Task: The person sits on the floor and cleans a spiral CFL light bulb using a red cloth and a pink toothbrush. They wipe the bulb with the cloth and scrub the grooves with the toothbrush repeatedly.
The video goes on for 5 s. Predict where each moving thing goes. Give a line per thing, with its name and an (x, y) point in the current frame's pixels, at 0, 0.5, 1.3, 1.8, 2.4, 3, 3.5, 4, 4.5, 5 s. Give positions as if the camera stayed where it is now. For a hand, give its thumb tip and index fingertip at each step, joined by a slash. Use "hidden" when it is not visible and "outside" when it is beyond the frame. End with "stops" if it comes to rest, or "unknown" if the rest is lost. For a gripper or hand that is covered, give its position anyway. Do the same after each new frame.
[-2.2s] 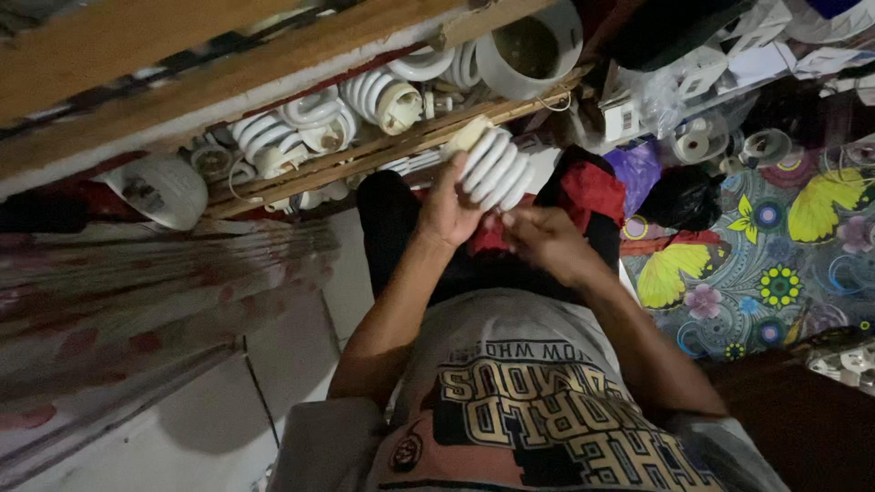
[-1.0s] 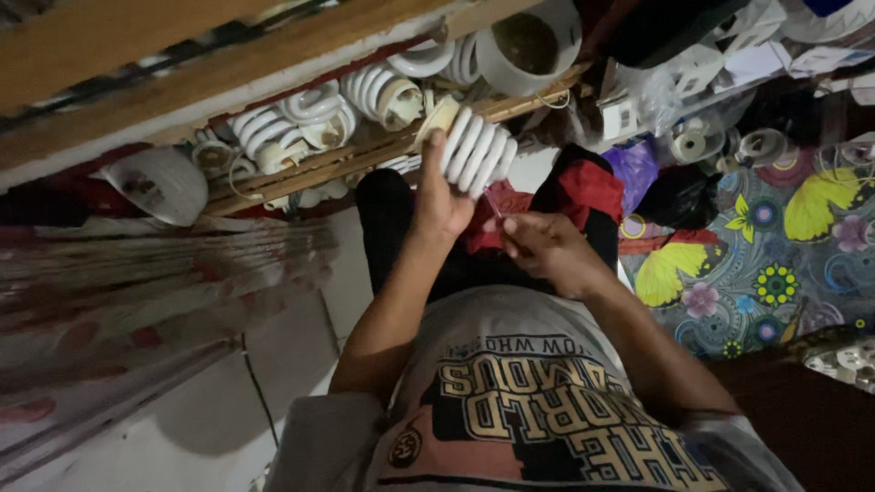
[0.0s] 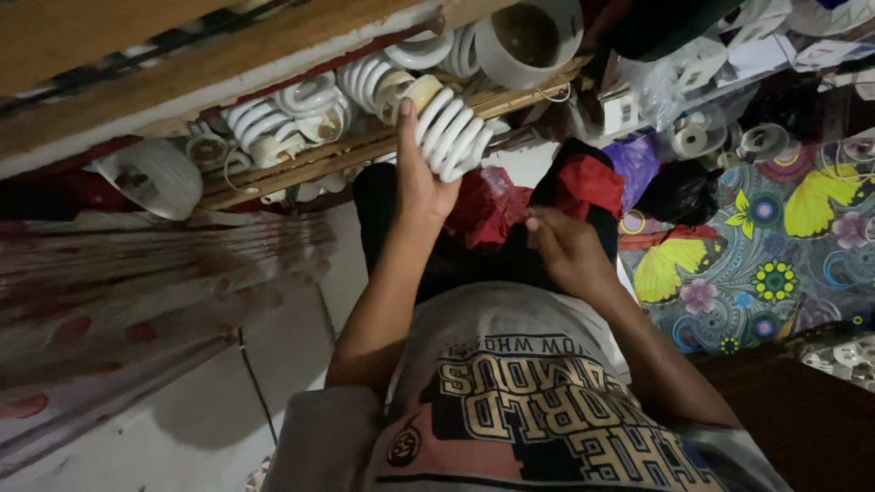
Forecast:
white spiral CFL bulb: (446, 130) (468, 139) (487, 157) (503, 152) (490, 158) (495, 159) (481, 158) (483, 158) (475, 159) (470, 163)
left hand: (403, 94)/(438, 101) (452, 119)/(458, 113) (465, 132)/(483, 121) (472, 134)/(498, 113) (453, 123)/(479, 132) (464, 133)/(481, 140) (461, 115)/(477, 135) (465, 123)/(475, 127) (457, 117)/(464, 130) (459, 124)/(462, 143)
right hand: (534, 225)/(523, 216) (523, 193)/(511, 172) (518, 209)/(503, 198) (532, 209)/(530, 216) (518, 203)/(513, 194) (525, 198)/(523, 197) (505, 221)/(495, 237) (507, 210)/(501, 195) (502, 224)/(490, 231) (505, 213)/(502, 211)

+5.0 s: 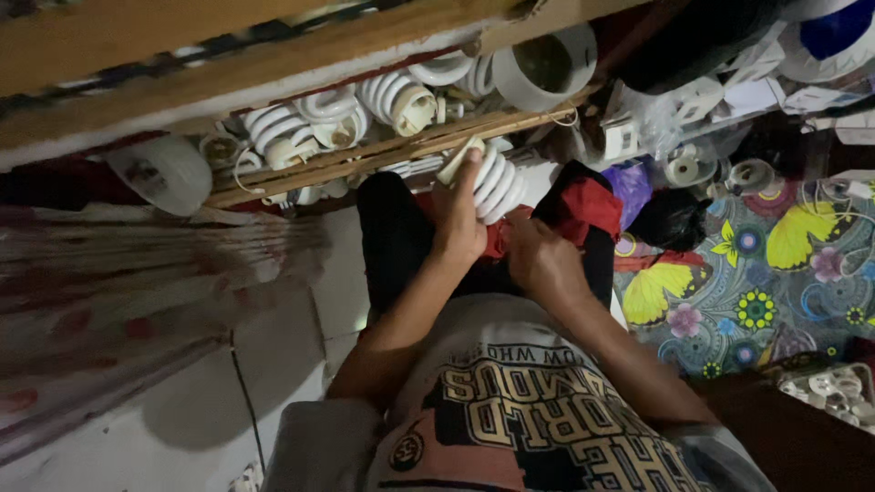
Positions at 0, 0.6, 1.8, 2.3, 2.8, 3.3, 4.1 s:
white spiral CFL bulb: (485, 180) (464, 164) (494, 176) (484, 174) (492, 165) (495, 185) (501, 182)
left hand: (478, 142)/(478, 161) (435, 136)/(464, 139) (482, 153)/(489, 140) (471, 148)/(481, 139) (474, 143)/(485, 140) (479, 152)/(509, 157) (487, 141)/(496, 150)
right hand: (513, 231)/(509, 228) (522, 249)/(514, 244) (521, 217)/(518, 207) (510, 233)/(497, 233) (515, 222)/(512, 205) (523, 237)/(509, 249) (526, 234)/(509, 238)

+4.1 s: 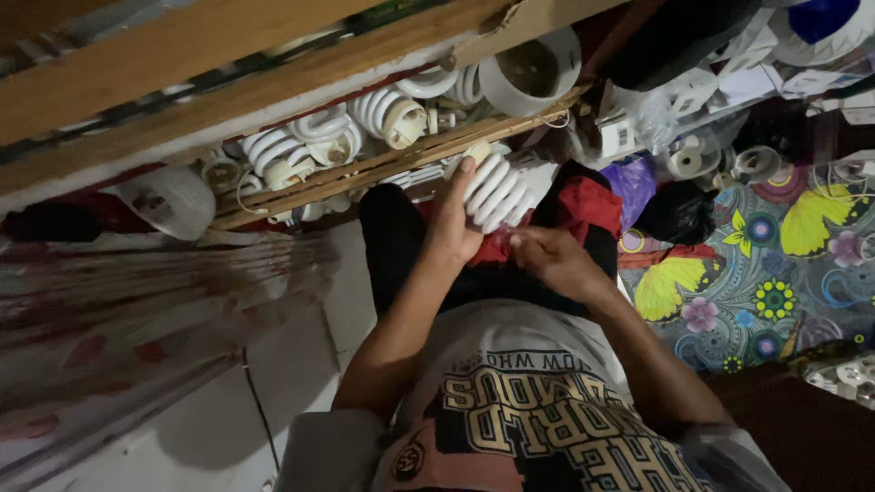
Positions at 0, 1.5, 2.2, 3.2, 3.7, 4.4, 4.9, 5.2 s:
white spiral CFL bulb: (491, 189) (474, 182) (473, 168) (478, 172) (485, 181) (490, 175) (483, 170) (488, 176)
pink toothbrush: (507, 231) (496, 234) (508, 217) hidden hidden (500, 225) (509, 211) (502, 219)
left hand: (474, 150)/(484, 158) (454, 153)/(464, 162) (441, 140)/(479, 136) (458, 152)/(475, 135) (462, 151)/(484, 149) (470, 159)/(483, 148) (464, 150)/(486, 141) (487, 158)/(487, 159)
right hand: (522, 238)/(506, 243) (504, 245)/(490, 244) (519, 221)/(510, 216) (510, 222)/(505, 214) (518, 235)/(510, 234) (513, 230)/(498, 240) (511, 215)/(507, 211) (508, 227)/(505, 223)

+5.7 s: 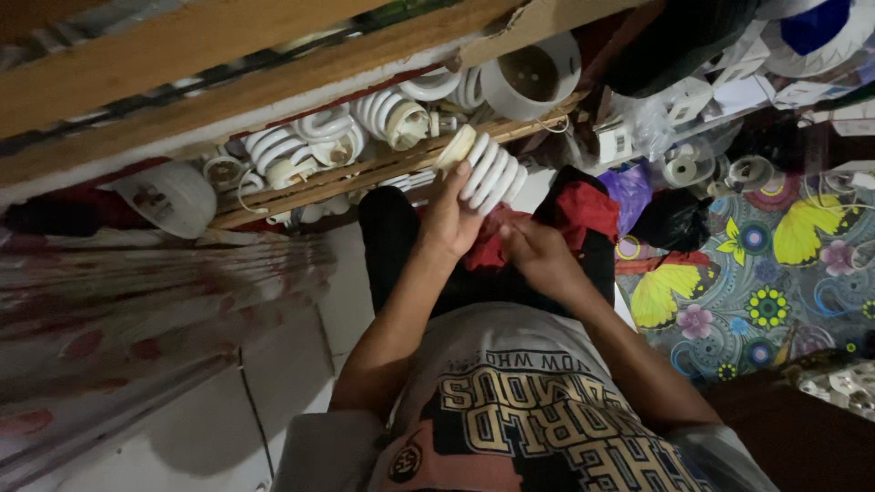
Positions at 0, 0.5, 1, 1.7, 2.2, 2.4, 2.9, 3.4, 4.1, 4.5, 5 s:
white spiral CFL bulb: (484, 171) (482, 175) (473, 180) (466, 172) (481, 177) stops
pink toothbrush: (498, 221) (496, 230) (492, 232) (511, 202) hidden hidden hidden (498, 228) (497, 231) (500, 230) (501, 223)
left hand: (470, 152)/(474, 147) (463, 155)/(463, 139) (452, 155)/(462, 154) (445, 137)/(469, 142) (457, 145)/(480, 145) (457, 144)/(479, 146) (460, 141)/(479, 146) (466, 155)/(479, 156) (462, 158)/(475, 156) (468, 167)/(474, 170) (468, 154)/(476, 158)
right hand: (504, 230)/(497, 231) (504, 240)/(489, 244) (503, 247)/(484, 240) (524, 218)/(514, 194) (515, 225)/(508, 213) (512, 226)/(507, 228) (504, 227)/(508, 235) (511, 235)/(499, 242) (506, 235)/(493, 233) (510, 238)/(490, 242) (503, 230)/(499, 224)

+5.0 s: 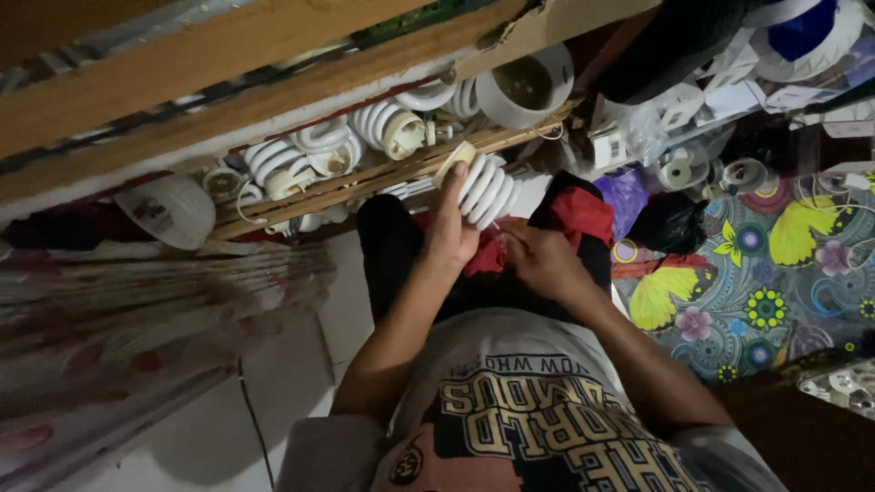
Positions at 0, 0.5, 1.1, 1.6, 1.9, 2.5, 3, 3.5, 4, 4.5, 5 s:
white spiral CFL bulb: (480, 187) (481, 185) (465, 179) (478, 191) (481, 190) (484, 183) (487, 188) (484, 181) (462, 178) (468, 174) (475, 181)
left hand: (464, 161)/(473, 164) (473, 168)/(474, 163) (442, 149)/(468, 152) (466, 171)/(477, 164) (468, 170)/(481, 160) (471, 159)/(481, 154) (476, 178)/(481, 169) (467, 158)/(474, 156) (439, 156)/(457, 158) (446, 145)/(469, 147) (458, 151)/(477, 156)
right hand: (500, 236)/(496, 230) (497, 238)/(494, 228) (521, 243)/(516, 233) (518, 245)/(501, 241) (505, 246)/(496, 235) (494, 237)/(496, 237) (513, 230)/(500, 221) (496, 231)/(494, 221) (495, 253)/(485, 270) (511, 230)/(502, 217) (511, 229)/(499, 219)

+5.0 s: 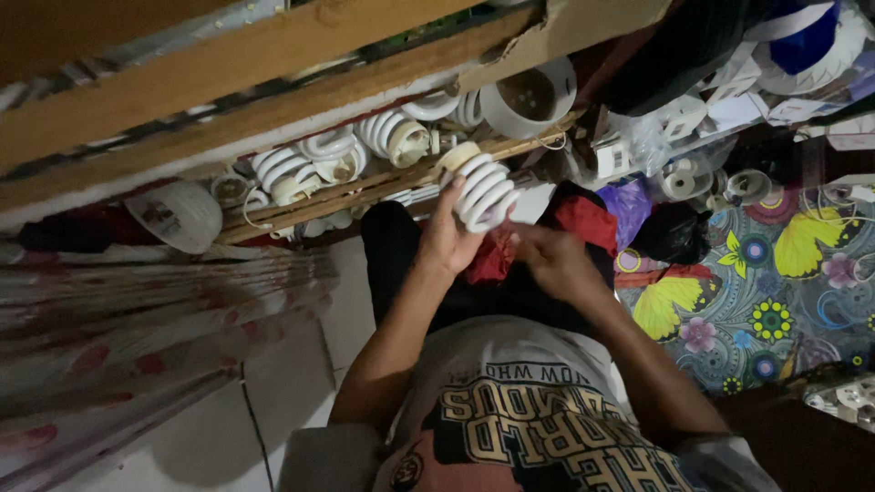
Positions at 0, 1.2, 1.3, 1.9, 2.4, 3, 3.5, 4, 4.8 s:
pink toothbrush: (509, 227) (498, 238) (498, 239) (496, 239) (494, 238) (517, 233) (516, 222) (502, 240) (525, 231)
left hand: (464, 160)/(482, 164) (477, 171)/(489, 171) (476, 172)/(486, 163) (471, 170)/(478, 159) (455, 161)/(473, 160) (468, 171)/(489, 173) (474, 176)/(488, 170) (477, 182)/(485, 175) (482, 177)/(482, 170)
right hand: (515, 236)/(503, 227) (515, 238)/(509, 223) (508, 246)/(499, 237) (517, 233)/(511, 218) (500, 249)/(495, 242) (518, 235)/(512, 223) (527, 237)/(517, 215) (507, 245)/(500, 236) (519, 231)/(515, 218)

